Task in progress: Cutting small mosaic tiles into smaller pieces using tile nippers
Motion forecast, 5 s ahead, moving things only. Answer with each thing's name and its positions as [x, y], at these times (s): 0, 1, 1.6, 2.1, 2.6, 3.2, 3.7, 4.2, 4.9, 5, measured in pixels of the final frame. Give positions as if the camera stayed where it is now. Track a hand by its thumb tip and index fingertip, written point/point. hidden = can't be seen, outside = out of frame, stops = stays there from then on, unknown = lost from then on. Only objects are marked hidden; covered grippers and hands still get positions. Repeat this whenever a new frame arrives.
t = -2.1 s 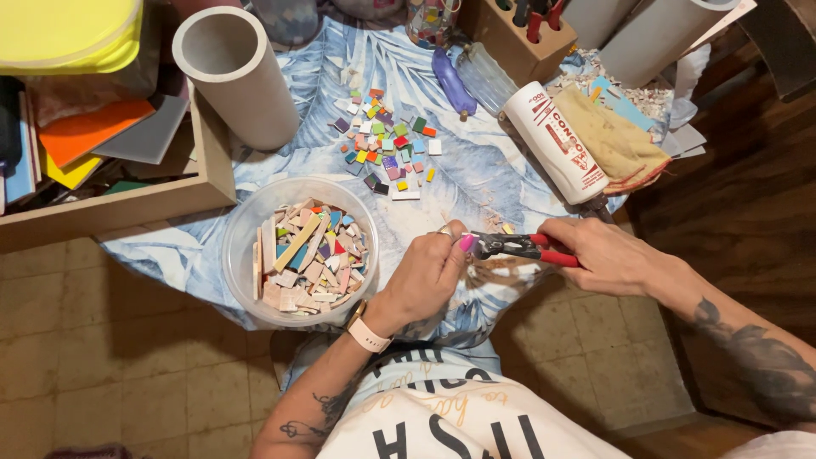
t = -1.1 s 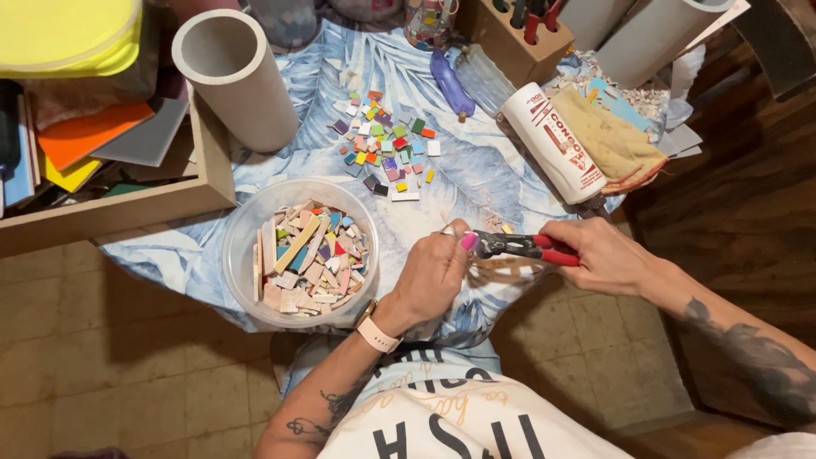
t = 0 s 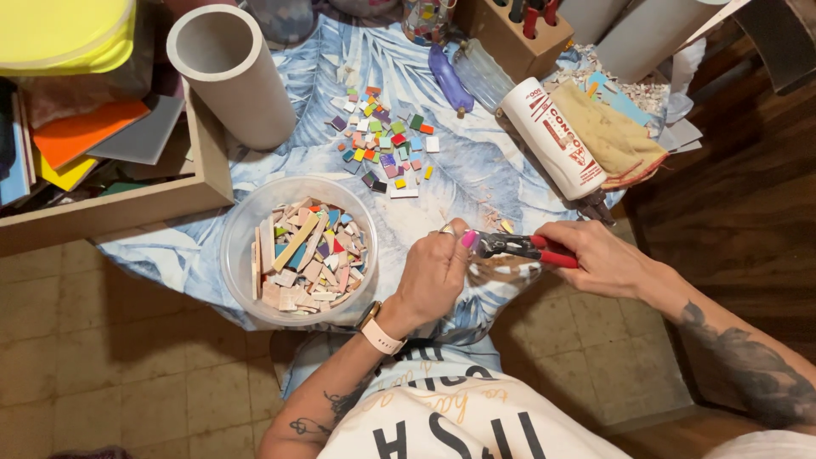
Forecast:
red-handled tile nippers: [518, 246] [516, 249] [513, 250] [515, 252] [518, 249] [518, 253] [519, 256] [520, 257] [569, 229] [568, 229]
left hand: [467, 238]/[466, 252] [469, 242]/[465, 256] [467, 241]/[464, 256] [466, 242]/[465, 258] [471, 245]/[468, 260] [470, 248]/[470, 266] [471, 245]/[466, 262] [472, 246]/[469, 263] [471, 243]/[492, 241] [472, 243]/[494, 240]
right hand: [547, 265]/[536, 248] [546, 268]/[535, 251] [546, 270]/[540, 260] [552, 271]/[532, 251] [555, 275]/[528, 241] [553, 274]/[541, 260] [554, 283]/[528, 248] [556, 278]/[537, 259] [528, 257]/[534, 243] [517, 259]/[529, 242]

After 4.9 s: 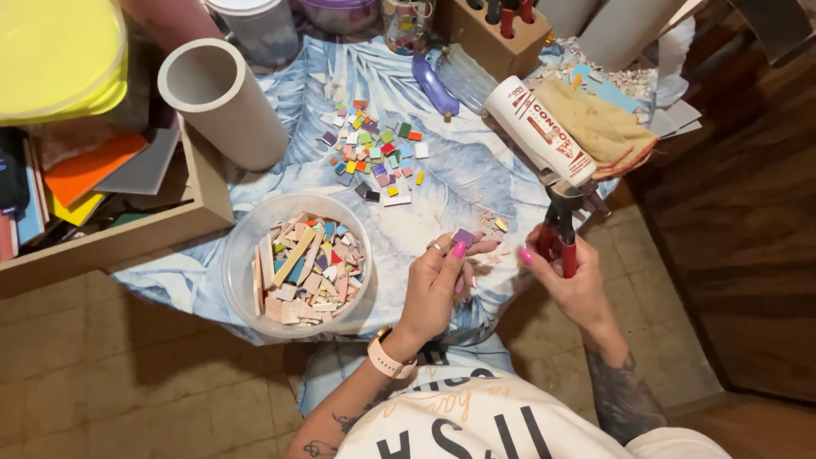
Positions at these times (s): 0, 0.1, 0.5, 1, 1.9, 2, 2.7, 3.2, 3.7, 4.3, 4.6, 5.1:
red-handled tile nippers: [560, 223] [559, 222] [511, 231] [501, 234] [512, 240] [512, 241] [511, 245] [512, 245] [514, 249] [515, 247] [514, 249] [518, 214]
left hand: [463, 245]/[484, 241] [463, 245]/[485, 239] [459, 249]/[480, 251] [485, 250]/[482, 271] [462, 230]/[461, 254] [464, 231]/[461, 253] [462, 235]/[461, 260] [463, 236]/[460, 261] [468, 237]/[466, 260] [467, 238]/[464, 262] [467, 239]/[465, 263] [467, 238]/[473, 263]
right hand: [522, 254]/[527, 239] [511, 257]/[522, 239] [470, 260]/[495, 227] [493, 259]/[506, 230] [547, 262]/[522, 232] [547, 265]/[522, 232] [547, 266]/[534, 249] [546, 266]/[525, 237] [549, 267]/[534, 251] [550, 270]/[526, 242] [551, 272]/[531, 246] [494, 253]/[504, 249]

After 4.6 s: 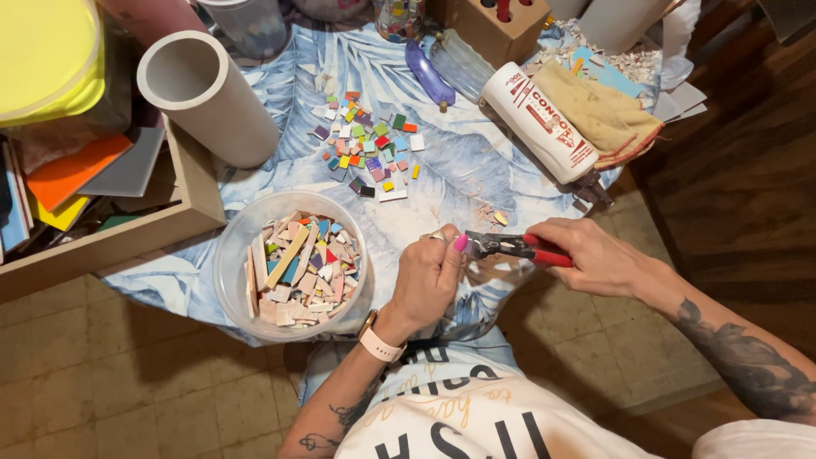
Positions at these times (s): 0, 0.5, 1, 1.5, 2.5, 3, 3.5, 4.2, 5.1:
red-handled tile nippers: [510, 246] [513, 212] [527, 202] [504, 226] [514, 250] stops
left hand: [460, 239]/[458, 264] [460, 239]/[466, 264] [450, 240]/[473, 259] [444, 240]/[462, 262] [464, 241]/[455, 266] [462, 245]/[455, 267] [458, 244]/[452, 269] [457, 248]/[460, 265] [464, 248]/[463, 268]
right hand: [548, 270]/[527, 243] [488, 253]/[499, 248] [492, 244]/[500, 230] [458, 258]/[481, 229] [552, 274]/[529, 247] [549, 272]/[525, 241] [549, 272]/[526, 243] [548, 271]/[536, 256] [553, 275]/[527, 244]

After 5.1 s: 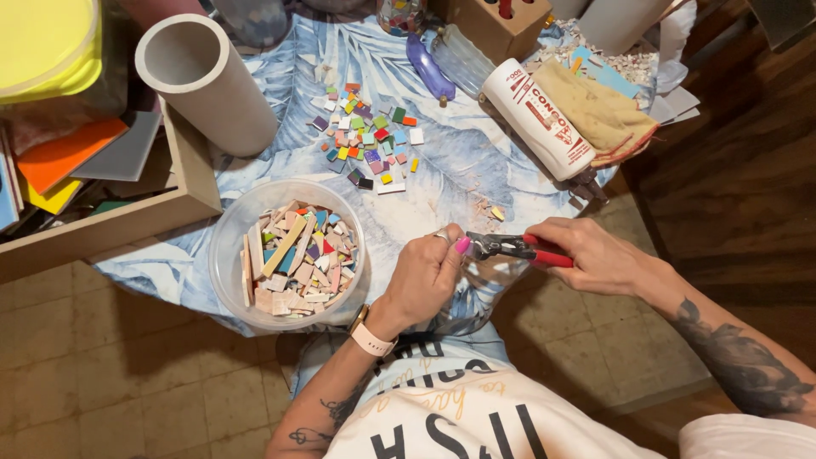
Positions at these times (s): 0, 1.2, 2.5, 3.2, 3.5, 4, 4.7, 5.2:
red-handled tile nippers: [511, 247] [498, 219] [513, 232] [499, 238] stops
small purple mosaic tile: [468, 247] [450, 233] [454, 238] [451, 238] [449, 237] [449, 238] [450, 243] [452, 245]
left hand: [464, 240]/[462, 260] [444, 231]/[467, 232] [446, 231]/[456, 259] [441, 232]/[438, 259] [443, 232]/[438, 261] [440, 232]/[439, 261] [443, 235]/[443, 265] [445, 238]/[443, 267]
right hand: [550, 269]/[525, 239] [463, 252]/[488, 212] [546, 251]/[526, 224] [537, 257]/[514, 226] [535, 258]/[511, 227] stops

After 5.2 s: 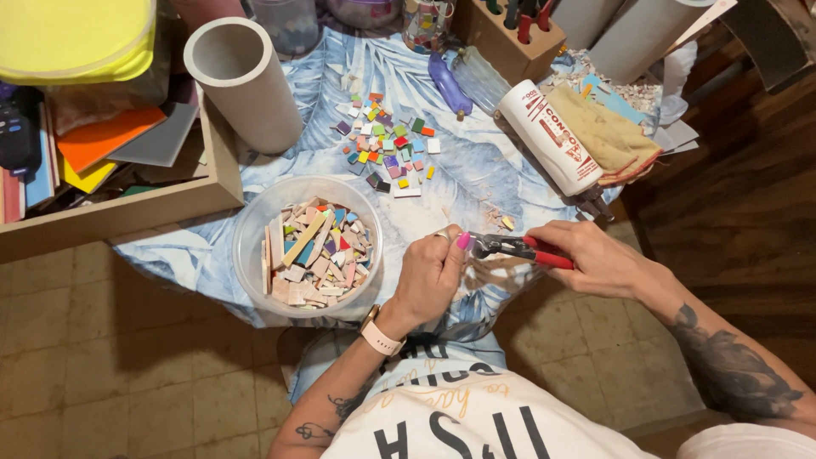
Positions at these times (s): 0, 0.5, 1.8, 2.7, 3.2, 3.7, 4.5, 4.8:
red-handled tile nippers: [511, 247] [511, 247] [516, 254] [516, 255] [521, 255] [549, 226] [561, 187] [560, 187]
small purple mosaic tile: [469, 244] [468, 244] [474, 250] [477, 248] [478, 245] [459, 228] hidden hidden
left hand: [463, 237]/[459, 265] [465, 238]/[458, 265] [469, 243]/[464, 270] [472, 242]/[463, 268] [475, 240]/[467, 268] [447, 215]/[466, 205] [475, 263]/[486, 247] [432, 207]/[438, 204]
right hand: [546, 268]/[523, 239] [545, 269]/[523, 240] [545, 273]/[536, 266] [546, 278]/[533, 261] [542, 274]/[538, 261] [529, 248]/[518, 251] [536, 208]/[520, 209] [535, 208]/[523, 210]

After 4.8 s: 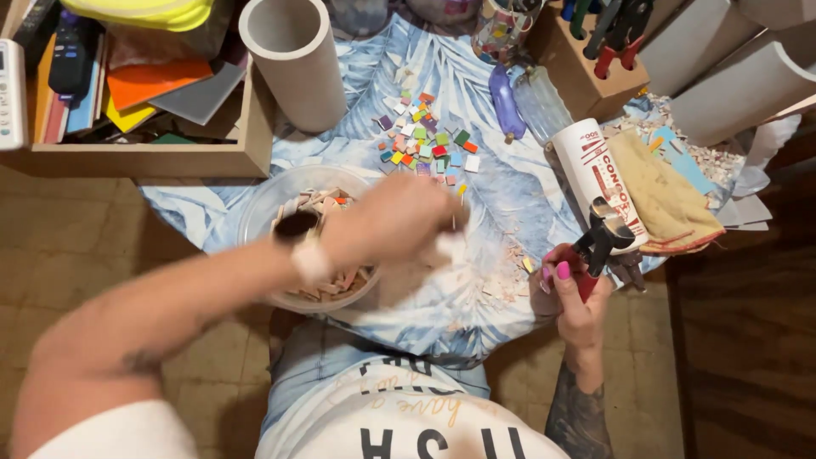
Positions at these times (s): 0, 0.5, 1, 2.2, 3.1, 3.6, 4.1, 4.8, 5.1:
red-handled tile nippers: [595, 247] [595, 248] [612, 254] [574, 251] [565, 252] [560, 251] [553, 254] [548, 258] [547, 257]
left hand: [450, 234]/[457, 232] [461, 128]/[462, 127] [490, 310]/[456, 241] [329, 269]/[338, 252] [288, 229]/[313, 227] [312, 265]/[306, 259] [346, 258]/[338, 255] [331, 270]/[333, 258] [321, 263]/[314, 269]
right hand: [561, 263]/[547, 260] [556, 264]/[546, 259] [567, 269]/[559, 263] [528, 270]/[531, 258] [522, 272]/[530, 259] [518, 270]/[527, 257] [517, 275]/[529, 260] [517, 274]/[523, 263] [516, 273]/[522, 261]

